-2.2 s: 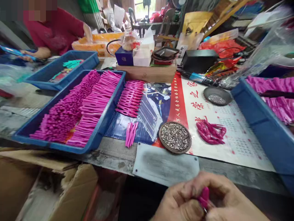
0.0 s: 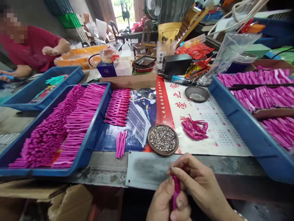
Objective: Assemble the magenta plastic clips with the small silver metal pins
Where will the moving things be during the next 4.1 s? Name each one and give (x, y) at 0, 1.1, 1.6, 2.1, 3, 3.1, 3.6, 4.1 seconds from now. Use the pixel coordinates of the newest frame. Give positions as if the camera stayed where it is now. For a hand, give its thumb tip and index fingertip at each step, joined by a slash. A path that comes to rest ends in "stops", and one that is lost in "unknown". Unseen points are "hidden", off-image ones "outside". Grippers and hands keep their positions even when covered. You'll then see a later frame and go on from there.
magenta plastic clip: (176, 190) (180, 185) (185, 189) (173, 185) (167, 183) (167, 183) (171, 186) (171, 186)
left hand: (170, 177)/(177, 198) (175, 176)/(182, 190) (183, 192)/(191, 195) (171, 175)/(184, 189) (159, 175)/(173, 183) (159, 175)/(174, 182) (163, 176)/(177, 184) (165, 174)/(176, 200)
right hand: (173, 166)/(175, 174) (186, 180)/(186, 188) unknown

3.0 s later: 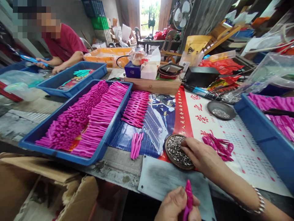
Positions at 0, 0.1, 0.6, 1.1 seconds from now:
magenta plastic clip: (188, 200) (189, 200) (193, 203) (195, 204)
left hand: (180, 188)/(196, 202) (180, 187)/(196, 201) (185, 190)/(200, 204) (188, 188)/outside
right hand: (183, 147)/(182, 149) (181, 148)/(179, 146) (189, 144)/(185, 148) (207, 190)/(198, 191)

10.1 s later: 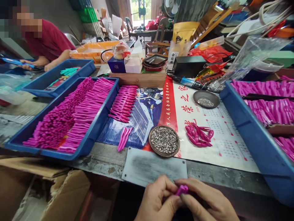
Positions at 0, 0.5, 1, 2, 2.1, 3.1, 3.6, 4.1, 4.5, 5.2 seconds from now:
magenta two-legged clip body: (182, 190) (184, 191) (184, 193) (182, 198) (181, 198) (192, 175) (195, 171) (208, 200) (185, 196) (184, 199)
left hand: (188, 197)/(176, 200) (188, 198)/(183, 200) (194, 206)/(181, 204) (188, 183)/(187, 185) (188, 183)/(188, 185) (206, 179)/(196, 174) (202, 179)/(197, 178) (205, 182)/(206, 188) (180, 173)/(193, 193) unknown

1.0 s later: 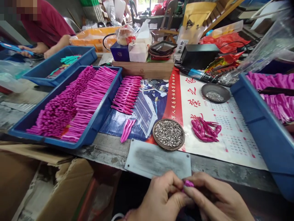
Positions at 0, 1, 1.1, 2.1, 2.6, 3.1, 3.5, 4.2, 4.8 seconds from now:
magenta two-legged clip body: (188, 185) (186, 190) (186, 190) (198, 168) (201, 164) (215, 194) (190, 188) (188, 191) (187, 192)
magenta tapered clip head: hidden hidden hidden hidden hidden hidden hidden (211, 129) (201, 178)
left hand: (199, 198)/(184, 195) (193, 176)/(192, 178) (193, 176)/(192, 177) (214, 173)/(203, 167) (209, 173)/(203, 171) (214, 176)/(213, 182) (186, 166)/(198, 185) unknown

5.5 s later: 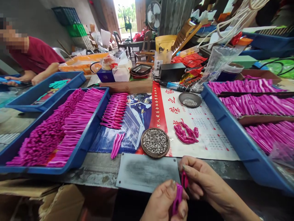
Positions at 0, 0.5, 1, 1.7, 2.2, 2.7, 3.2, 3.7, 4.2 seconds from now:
magenta two-legged clip body: (177, 199) (179, 203) (177, 205) (173, 201) (159, 189) (152, 183) (151, 181) (149, 182) (153, 178)
magenta tapered clip head: (184, 179) (183, 182) (180, 189) (173, 184) (159, 174) (159, 175) (155, 176) (154, 176) (157, 172)
left hand: (173, 182)/(184, 196) (176, 183)/(183, 197) (175, 182)/(187, 196) (167, 181)/(179, 192) (153, 172)/(165, 180) (161, 180)/(161, 181) (148, 184)/(153, 184) (149, 182)/(151, 182) (153, 173)/(156, 182)
right hand: (181, 165)/(183, 173) (175, 166)/(185, 175) (176, 170)/(183, 183) (167, 168)/(175, 177) (151, 157)/(162, 166) (157, 149)/(154, 159) (160, 145)/(157, 143) (156, 139)/(156, 143) (161, 164)/(161, 167)

